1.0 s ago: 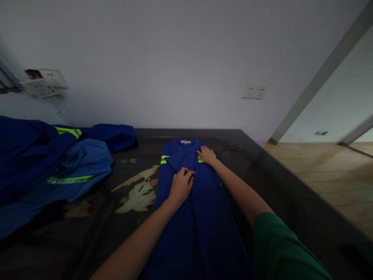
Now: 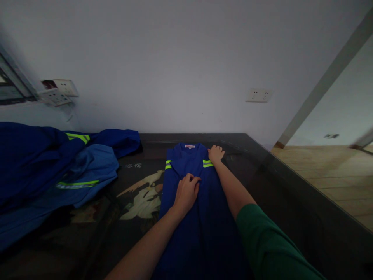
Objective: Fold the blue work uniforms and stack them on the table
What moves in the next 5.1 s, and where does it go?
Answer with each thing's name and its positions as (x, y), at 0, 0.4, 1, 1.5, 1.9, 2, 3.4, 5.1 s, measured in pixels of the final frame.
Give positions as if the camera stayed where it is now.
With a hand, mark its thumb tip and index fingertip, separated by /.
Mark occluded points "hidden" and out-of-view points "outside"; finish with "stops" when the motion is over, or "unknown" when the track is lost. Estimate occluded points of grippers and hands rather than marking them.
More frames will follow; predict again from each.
blue work trousers with reflective stripes: (195, 214) (195, 211) (195, 217) (196, 226) (202, 246) (202, 248) outside outside
left hand: (197, 183)/(201, 180) (197, 184)/(200, 180) (200, 184)/(202, 180) (197, 184)/(198, 177) (192, 188)/(195, 186) (192, 193)/(195, 186) unknown
right hand: (210, 149)/(213, 148) (210, 147)/(211, 148) (199, 155)/(204, 152) (197, 168)/(200, 159) (198, 176)/(199, 166) (196, 178)/(198, 167) outside (229, 208)/(228, 208)

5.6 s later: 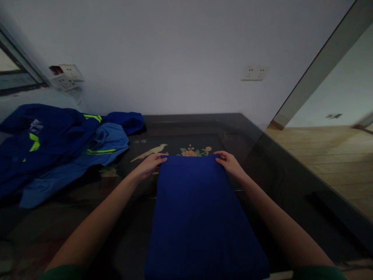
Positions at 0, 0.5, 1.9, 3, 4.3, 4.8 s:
blue work trousers with reflective stripes: (197, 210) (196, 211) (197, 203) (191, 179) stops
right hand: (215, 159)/(212, 155) (215, 159)/(212, 155) (200, 167)/(200, 155) (203, 176)/(200, 165) (230, 200)/(229, 196) (196, 201)/(190, 181)

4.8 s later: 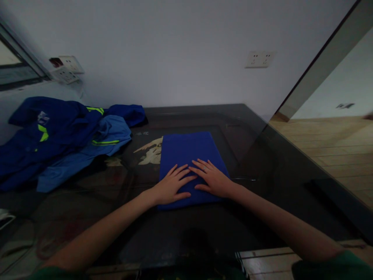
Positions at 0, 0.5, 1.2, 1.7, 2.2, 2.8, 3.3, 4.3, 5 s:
blue work trousers with reflective stripes: (191, 167) (191, 165) (192, 167) (193, 170) (193, 170) (191, 167) (214, 159) (275, 146) (283, 144)
left hand: (191, 196)/(197, 177) (188, 202)/(198, 181) (195, 203)/(196, 176) (165, 148)/(165, 143) (164, 137)/(163, 135) (169, 170)/(172, 158) (198, 168)/(200, 159) (273, 174)/(272, 161) (284, 172)/(283, 160)
right hand: (196, 186)/(190, 168) (200, 193)/(193, 173) (193, 199)/(187, 178) (215, 144)/(213, 138) (216, 137)/(212, 133) (207, 174)/(204, 163) (232, 170)/(227, 159) (308, 156)/(309, 159) (275, 139)/(276, 132)

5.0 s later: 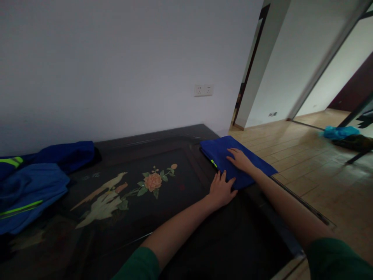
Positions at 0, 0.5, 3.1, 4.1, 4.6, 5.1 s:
blue work trousers with reflective stripes: (234, 160) (236, 159) (232, 167) stops
dark blue work shirt with chest logo: hidden hidden outside (158, 236) outside (122, 259)
left hand: (239, 191)/(236, 178) (242, 199)/(238, 184) outside/(17, 109) (147, 207)/(148, 193) outside outside/(12, 233)
right hand: (228, 157)/(227, 149) (209, 166)/(207, 158) (170, 217)/(168, 185) (224, 227)/(220, 203) unknown

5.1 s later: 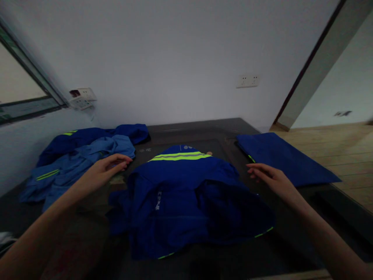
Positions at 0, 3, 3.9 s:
dark blue work shirt with chest logo: (186, 201) (194, 204) (190, 209)
left hand: (131, 166)/(133, 166) (158, 170)/(153, 149) (153, 166)/(156, 168)
right hand: (249, 171)/(244, 168) (234, 164)/(232, 169) (235, 181)/(237, 182)

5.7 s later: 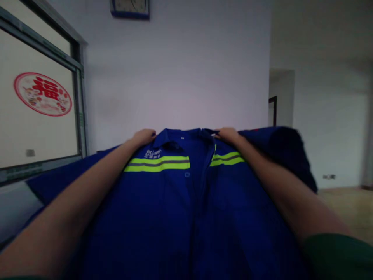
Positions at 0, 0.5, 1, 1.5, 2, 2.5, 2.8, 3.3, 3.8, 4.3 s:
dark blue work shirt with chest logo: (192, 206) (185, 238) (183, 243) (181, 240) (183, 241) (183, 245) (183, 242) (177, 238) stops
left hand: (159, 135)/(156, 138) (166, 193)/(165, 188) (166, 188)/(165, 182) (180, 187)/(180, 186) (174, 186)/(175, 184) (128, 197)/(130, 194) (125, 195)/(127, 189) (131, 189)/(135, 184) (152, 189)/(150, 184) (144, 191)/(143, 186)
right hand: (213, 135)/(214, 134) (211, 191)/(210, 186) (206, 188)/(204, 183) (186, 190)/(184, 187) (184, 193)/(182, 190) (169, 196)/(170, 190) (169, 195)/(169, 189) (168, 192)/(168, 187) (207, 184)/(210, 181) (220, 186)/(222, 182)

